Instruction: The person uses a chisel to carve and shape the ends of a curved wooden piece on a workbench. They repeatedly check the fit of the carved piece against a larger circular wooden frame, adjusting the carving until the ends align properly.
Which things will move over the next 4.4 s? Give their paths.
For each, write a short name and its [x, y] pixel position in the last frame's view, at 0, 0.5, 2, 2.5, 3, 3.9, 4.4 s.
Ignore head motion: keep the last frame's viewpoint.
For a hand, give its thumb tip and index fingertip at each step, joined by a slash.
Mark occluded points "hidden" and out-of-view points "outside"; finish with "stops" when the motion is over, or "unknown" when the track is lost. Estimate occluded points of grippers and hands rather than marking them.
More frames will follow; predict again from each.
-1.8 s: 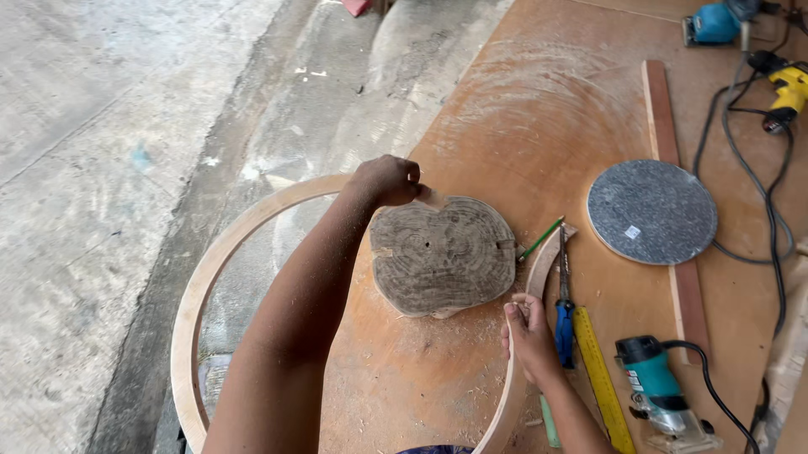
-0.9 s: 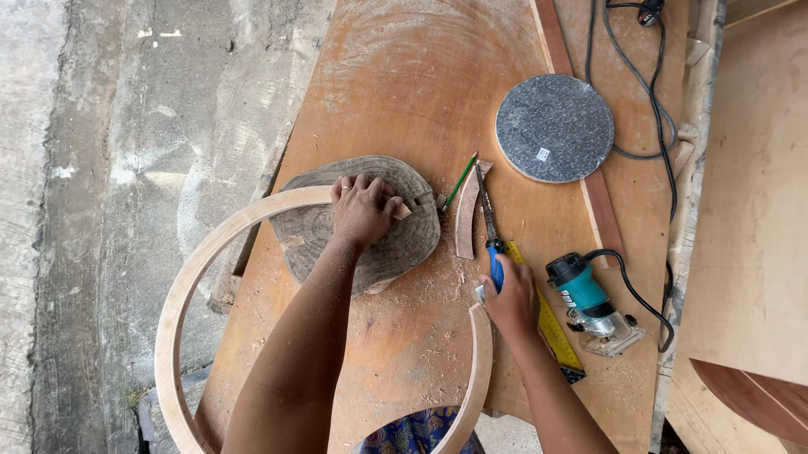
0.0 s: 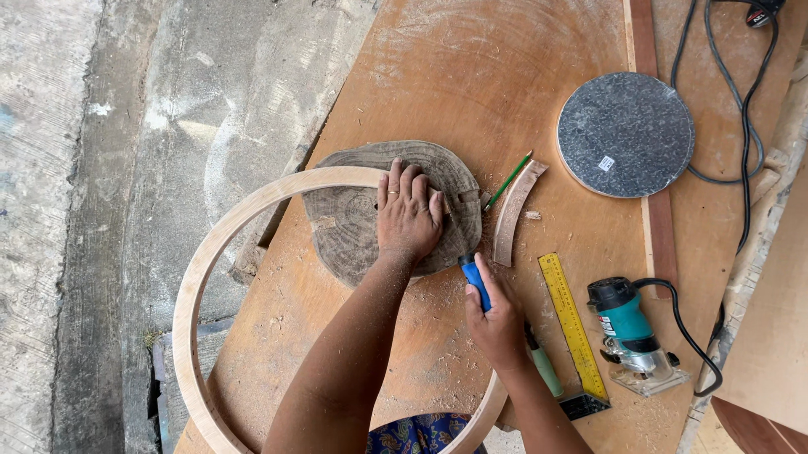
C-shaped light wooden ring: [186, 366] [191, 370] [191, 377] [191, 373] [186, 370] [190, 384] [192, 381]
blue-handled hand saw: [467, 260] [464, 244] [462, 247] [474, 273] [474, 273] [458, 233] [460, 237]
right hand: [473, 287]/[477, 251] [469, 272]/[475, 239] [471, 268]/[473, 235] [478, 302]/[485, 269] [477, 300]/[484, 269] [460, 250]/[466, 215] [461, 260]/[469, 226]

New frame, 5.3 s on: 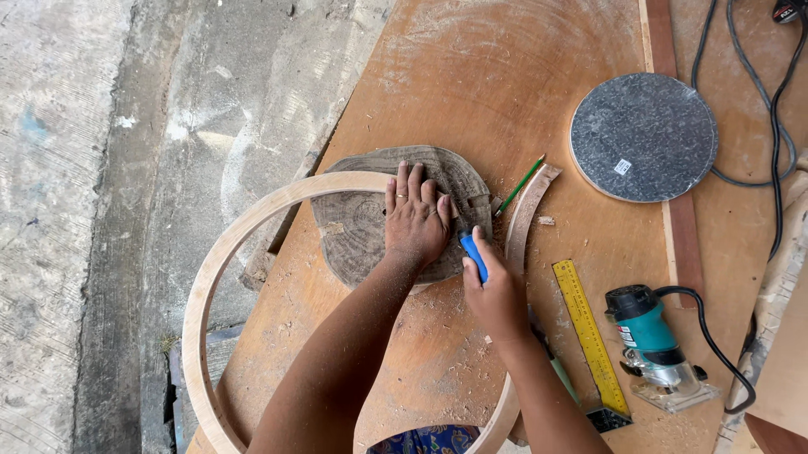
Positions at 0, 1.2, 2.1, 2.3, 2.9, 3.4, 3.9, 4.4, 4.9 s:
C-shaped light wooden ring: [196, 376] [192, 366] [190, 364] [193, 369] [210, 361] [207, 360] [205, 356] stops
blue-handled hand saw: [465, 238] [462, 236] [478, 277] [473, 263] [504, 310] [506, 312] [500, 277] [498, 273] [506, 319]
left hand: [449, 197]/[434, 190] [446, 201]/[433, 188] [451, 201]/[439, 189] [458, 208]/[444, 196] [486, 229]/[478, 206] [489, 228]/[477, 216] [491, 229]/[478, 216] [486, 227]/[476, 204] [487, 228]/[477, 206]
right hand: [472, 260]/[477, 227] [465, 266]/[476, 233] [480, 306]/[491, 272] [476, 285]/[488, 253] [497, 341]/[515, 300] [503, 343]/[522, 301] [498, 301]/[514, 264] [493, 299]/[511, 262] [500, 348]/[520, 307]

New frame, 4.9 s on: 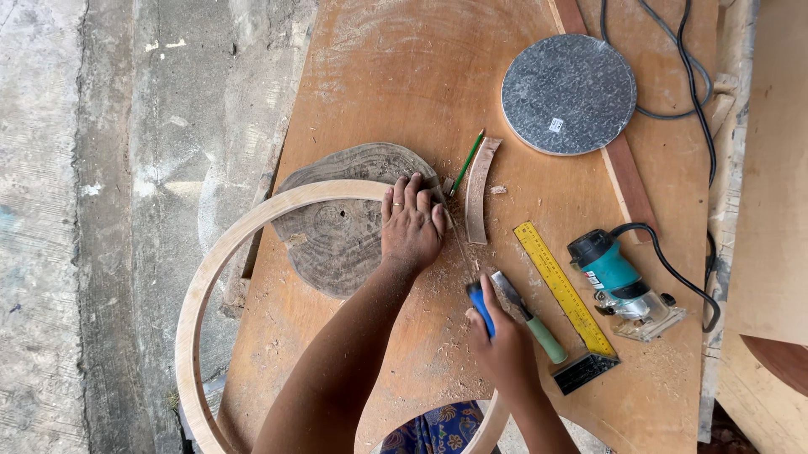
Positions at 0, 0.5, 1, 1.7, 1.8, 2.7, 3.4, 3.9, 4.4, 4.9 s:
blue-handled hand saw: [473, 289] [472, 280] [456, 245] [460, 262] [460, 256] [476, 300] [461, 261] [473, 293] [458, 251] [454, 245]
right hand: [474, 318]/[484, 274] [473, 305]/[481, 266] [458, 268]/[466, 229] [458, 285]/[466, 247] [461, 282]/[470, 242] [477, 327]/[487, 285] [461, 286]/[471, 245] [474, 319]/[485, 279] [455, 272]/[469, 235] [453, 268]/[465, 229]

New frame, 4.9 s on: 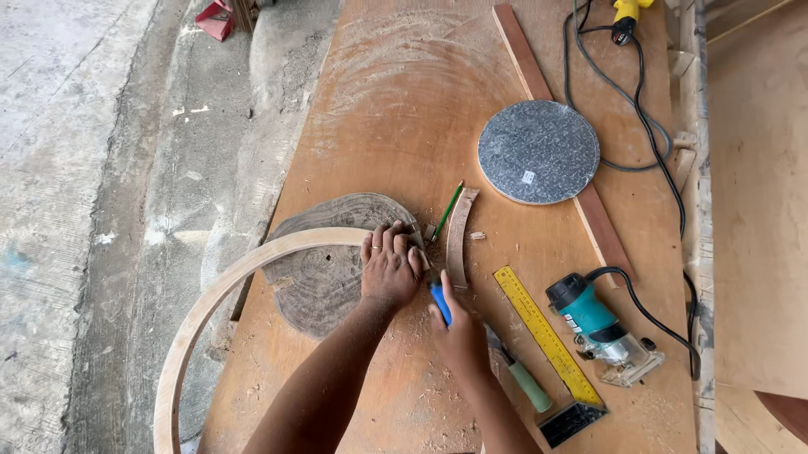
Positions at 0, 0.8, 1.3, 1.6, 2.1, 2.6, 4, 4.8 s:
C-shaped light wooden ring: [165, 426] [163, 419] [166, 410] [167, 415] [169, 402] [170, 406] [171, 410] [169, 419]
blue-handled hand saw: [433, 286] [436, 287] [451, 323] [440, 300] [451, 328] [439, 300] [450, 328] [452, 333]
right hand: [432, 309]/[444, 271] [432, 310]/[446, 270] [450, 350]/[463, 308] [439, 325]/[449, 284] [444, 353]/[461, 312] [434, 323]/[450, 285] [449, 354]/[462, 313] [448, 359]/[461, 315]

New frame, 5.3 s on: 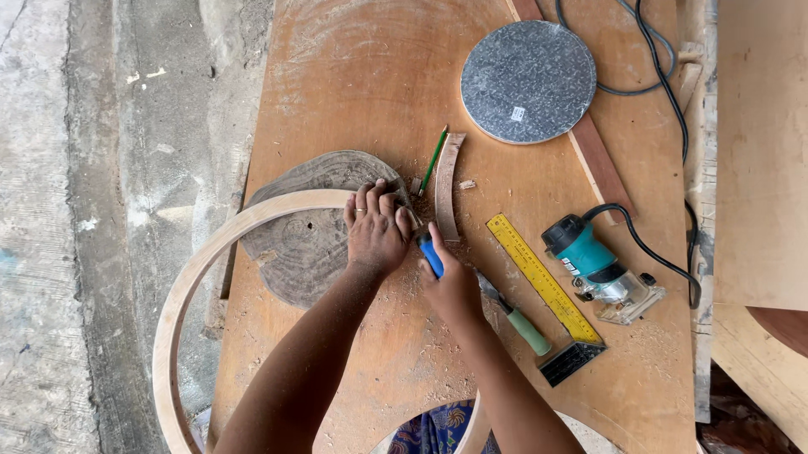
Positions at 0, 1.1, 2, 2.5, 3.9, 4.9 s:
C-shaped light wooden ring: [167, 397] [173, 379] [184, 370] [190, 381] outside [208, 328]
blue-handled hand saw: [424, 242] [428, 247] [455, 262] [487, 230] [489, 222] [489, 222]
left hand: [405, 212]/[394, 203] [405, 209]/[395, 200] [401, 211]/[394, 201] [399, 215]/[384, 206] outside [241, 337]/[225, 339]
right hand: [427, 261]/[437, 222] [430, 269]/[440, 228] [455, 285]/[468, 245] [489, 260]/[503, 222] [472, 363]/[484, 317] [475, 270]/[489, 248]

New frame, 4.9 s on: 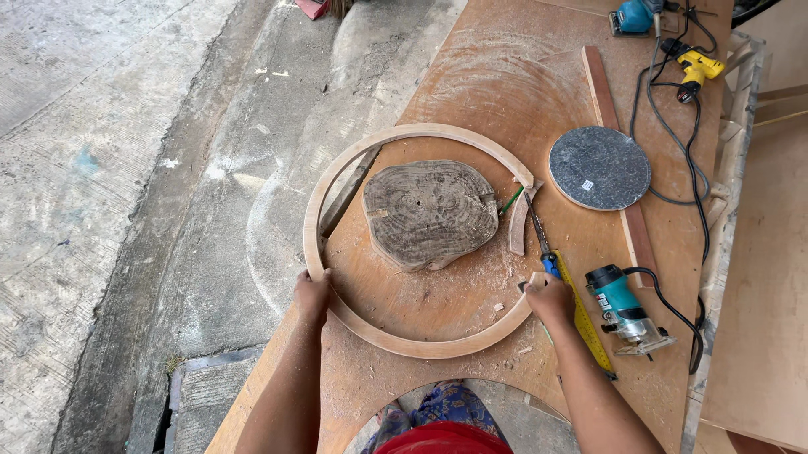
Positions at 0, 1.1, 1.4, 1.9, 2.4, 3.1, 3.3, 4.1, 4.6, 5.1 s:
C-shaped light wooden ring: [312, 252] [255, 246] [251, 247] [262, 233] [286, 212] [266, 208] [262, 175] [319, 192] [313, 177] [302, 179]
blue-handled hand saw: [547, 256] [547, 256] [547, 256] [547, 256] [547, 256] [547, 256] [547, 256] [555, 253] [533, 252] [511, 247]
left hand: [330, 270]/[312, 269] [265, 285]/[268, 300] [266, 290]/[270, 303] [271, 251]/[264, 267] [460, 250]/[451, 245] [468, 268]/[452, 287] [466, 253]/[445, 268] [477, 246]/[470, 229] [500, 214]/[491, 204] [493, 203]/[487, 210]
right hand: [528, 286]/[541, 277] [506, 270]/[512, 256] [497, 258]/[509, 243] [485, 242]/[489, 239] [480, 244]/[483, 247] [474, 250]/[472, 252] [478, 245]/[476, 253] [553, 266]/[567, 247] [529, 264]/[541, 245] [507, 264]/[517, 234]

